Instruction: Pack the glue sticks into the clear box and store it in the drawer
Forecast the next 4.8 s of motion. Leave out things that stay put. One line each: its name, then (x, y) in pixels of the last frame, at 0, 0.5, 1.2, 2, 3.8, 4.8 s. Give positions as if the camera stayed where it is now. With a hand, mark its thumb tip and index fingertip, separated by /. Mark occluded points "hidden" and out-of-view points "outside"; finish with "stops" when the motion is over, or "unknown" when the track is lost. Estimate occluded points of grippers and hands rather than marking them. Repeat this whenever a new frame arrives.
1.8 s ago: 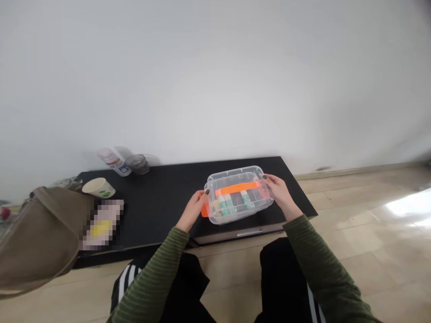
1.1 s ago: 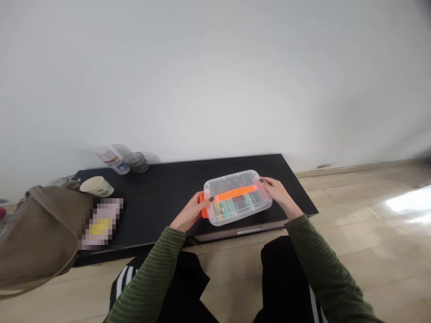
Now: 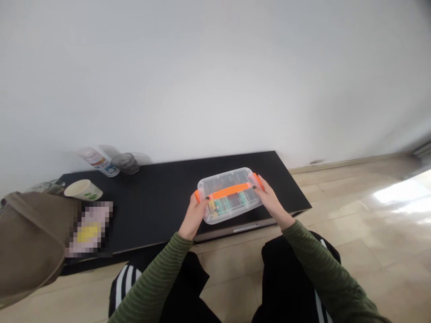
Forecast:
clear plastic box with orange latches: (228, 197) (229, 197) (228, 197) (223, 205) (235, 267) (221, 237)
clear lid with orange handle: (229, 191) (229, 191) (229, 190) (223, 198) (236, 260) (221, 233)
pale drawer with metal handle: (240, 229) (240, 229) (240, 229) (246, 228) (258, 293) (253, 245)
yellow glue stick: (211, 206) (211, 206) (211, 206) (203, 218) (220, 281) hidden
green and white glue stick: (220, 205) hidden hidden (214, 214) (228, 278) hidden
green and white glue stick: (226, 204) hidden hidden (222, 212) (237, 276) hidden
green and white glue stick: (242, 198) hidden hidden (238, 205) (245, 272) hidden
left hand: (208, 198)/(205, 192) (208, 197)/(203, 187) (208, 194)/(196, 185) (201, 212)/(197, 211) (219, 267)/(214, 266) (208, 252)/(206, 266)
right hand: (254, 187)/(257, 175) (254, 187)/(257, 175) (255, 186)/(254, 175) (243, 230)/(247, 229) (256, 297)/(262, 294) (245, 251)/(248, 249)

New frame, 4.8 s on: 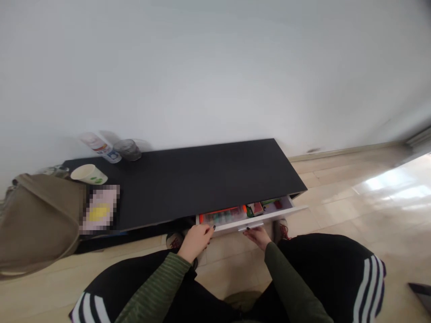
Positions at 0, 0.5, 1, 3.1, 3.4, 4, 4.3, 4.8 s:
clear plastic box with orange latches: (224, 216) hidden hidden (227, 242) (247, 239) (252, 195) (234, 180) (231, 178)
clear lid with orange handle: (223, 213) hidden hidden (227, 238) (244, 234) (252, 189) (234, 173) (230, 170)
pale drawer with metal handle: (252, 223) (245, 210) (247, 211) (251, 258) (250, 258) (244, 217) (242, 210) (242, 210)
yellow glue stick: hidden hidden hidden hidden hidden (234, 213) (217, 184) (214, 177)
green and white glue stick: hidden hidden hidden (221, 249) (225, 246) (249, 229) (225, 186) (226, 170)
green and white glue stick: hidden hidden hidden (226, 241) (231, 232) (247, 202) (229, 183) (227, 182)
green and white glue stick: hidden hidden hidden (231, 239) (237, 230) (254, 201) (236, 182) (234, 182)
left hand: (212, 229)/(210, 240) (211, 226)/(212, 224) (179, 276)/(194, 222) (235, 258)/(243, 273) (236, 258)/(243, 270) (226, 218)/(229, 219) (202, 179)/(202, 184) (204, 169)/(206, 174)
right hand: (245, 230)/(248, 228) (241, 214)/(244, 215) (275, 255)/(251, 211) (245, 231)/(248, 229) (253, 229)/(257, 224) (277, 183)/(278, 179) (257, 170)/(258, 170) (255, 163)/(257, 171)

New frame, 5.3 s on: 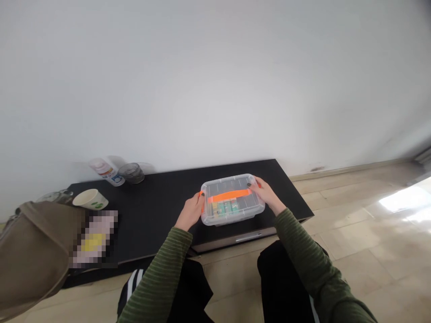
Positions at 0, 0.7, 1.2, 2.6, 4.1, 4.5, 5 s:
clear plastic box with orange latches: (232, 202) (226, 195) (212, 192) (204, 189) stops
clear lid with orange handle: (245, 186) (264, 175) (274, 184) (273, 189) stops
yellow glue stick: (214, 210) (214, 210) (209, 198) hidden (196, 206) stops
green and white glue stick: (221, 209) (221, 209) (215, 195) (201, 202) stops
green and white glue stick: (228, 208) (228, 208) (220, 192) (210, 187) (247, 200) (245, 198) (243, 201)
green and white glue stick: (235, 207) (235, 207) (225, 190) (211, 181) (251, 197) stops
left hand: (203, 195)/(205, 202) (195, 196)/(195, 203) (178, 194)/(178, 191) (213, 207)/(211, 207) (242, 213)/(237, 208) (240, 210)/(239, 203) (235, 218)/(236, 208)

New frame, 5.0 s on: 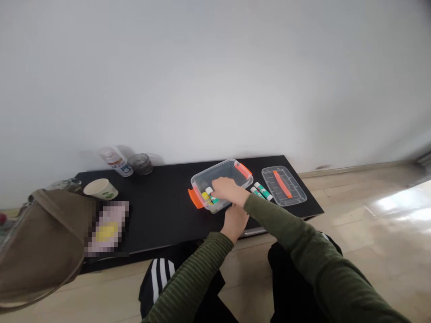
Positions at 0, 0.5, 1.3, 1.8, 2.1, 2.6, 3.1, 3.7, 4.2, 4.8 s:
yellow glue stick: (207, 198) (209, 198) (249, 213) (265, 197) (262, 188) (257, 195) (257, 195) (259, 196) (259, 196) (255, 195)
green and white glue stick: (213, 196) (225, 199) (253, 205) (270, 188) (272, 184) stops
white glue cap: hidden hidden hidden hidden (244, 203) hidden hidden (239, 193) stops
left hand: (246, 212)/(247, 202) (235, 214)/(237, 201) (245, 199)/(243, 200) unknown
right hand: (213, 195)/(215, 192) (208, 200)/(209, 193) (250, 216)/(246, 202) (266, 204)/(263, 191) (261, 195)/(266, 187) (255, 194)/(261, 189) (256, 203)/(255, 197) (261, 245)/(262, 247) (261, 189)/(265, 211) (257, 198)/(259, 201)

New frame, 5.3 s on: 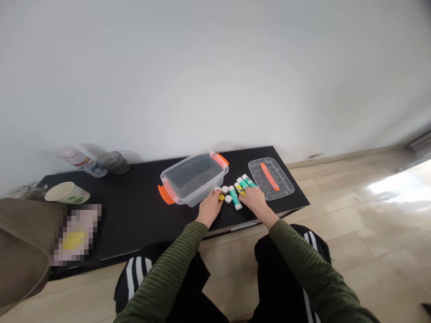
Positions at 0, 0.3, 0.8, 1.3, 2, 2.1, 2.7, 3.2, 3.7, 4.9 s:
yellow glue stick: (240, 190) (243, 188) (236, 194) (235, 196) (228, 209) (222, 210) (220, 214) stops
green and white glue stick: (235, 197) (235, 197) (235, 197) (235, 197) (235, 197) (235, 197) (237, 197) (240, 192) (235, 197) (229, 209)
yellow glue cap: (222, 197) (219, 192) (218, 189) (221, 192) (223, 196) (219, 197) hidden hidden hidden hidden
white glue cap: (228, 198) (228, 198) (228, 198) (228, 198) (228, 198) (228, 198) (228, 198) (226, 194) (218, 190) (218, 198)
left hand: (221, 201)/(222, 196) (223, 194)/(217, 192) (219, 192)/(220, 184) (221, 195)/(222, 188) (227, 200)/(226, 192) (223, 201)/(223, 194) (222, 198)/(221, 193) (227, 199)/(226, 195) (218, 190)/(218, 189) (219, 199)/(220, 195)
right hand: (242, 194)/(245, 195) (244, 192)/(245, 192) (240, 199)/(238, 195) (239, 200)/(236, 194) (231, 211)/(232, 209) (235, 206)/(234, 204) (237, 203)/(239, 196) (239, 199)/(241, 197) (237, 205)/(236, 198) (234, 214)/(231, 208)

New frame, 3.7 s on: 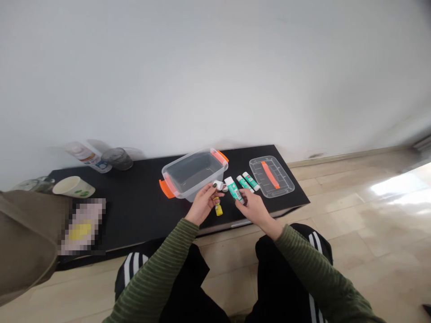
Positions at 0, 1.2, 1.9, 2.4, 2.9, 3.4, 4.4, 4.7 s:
green and white glue stick: (234, 191) (228, 204) (230, 202) (225, 197) (227, 201) stops
white glue cap: (219, 186) (218, 194) (222, 194) (220, 190) hidden hidden hidden hidden
white glue cap: (219, 186) (219, 186) (219, 186) (219, 186) (222, 183) (224, 182) (228, 180) (229, 181)
left hand: (218, 186)/(219, 185) (220, 195)/(221, 191) (215, 206)/(210, 210) (219, 202)/(216, 205) (227, 191)/(226, 185) (228, 187)/(227, 184) (228, 180)/(227, 180) (230, 182)/(229, 180)
right hand: (237, 201)/(236, 195) (234, 210)/(231, 204) (234, 207)/(236, 204) (224, 207)/(229, 202) (245, 189)/(244, 184) (241, 191)/(244, 190) (243, 197)/(242, 189) (244, 197)/(242, 188)

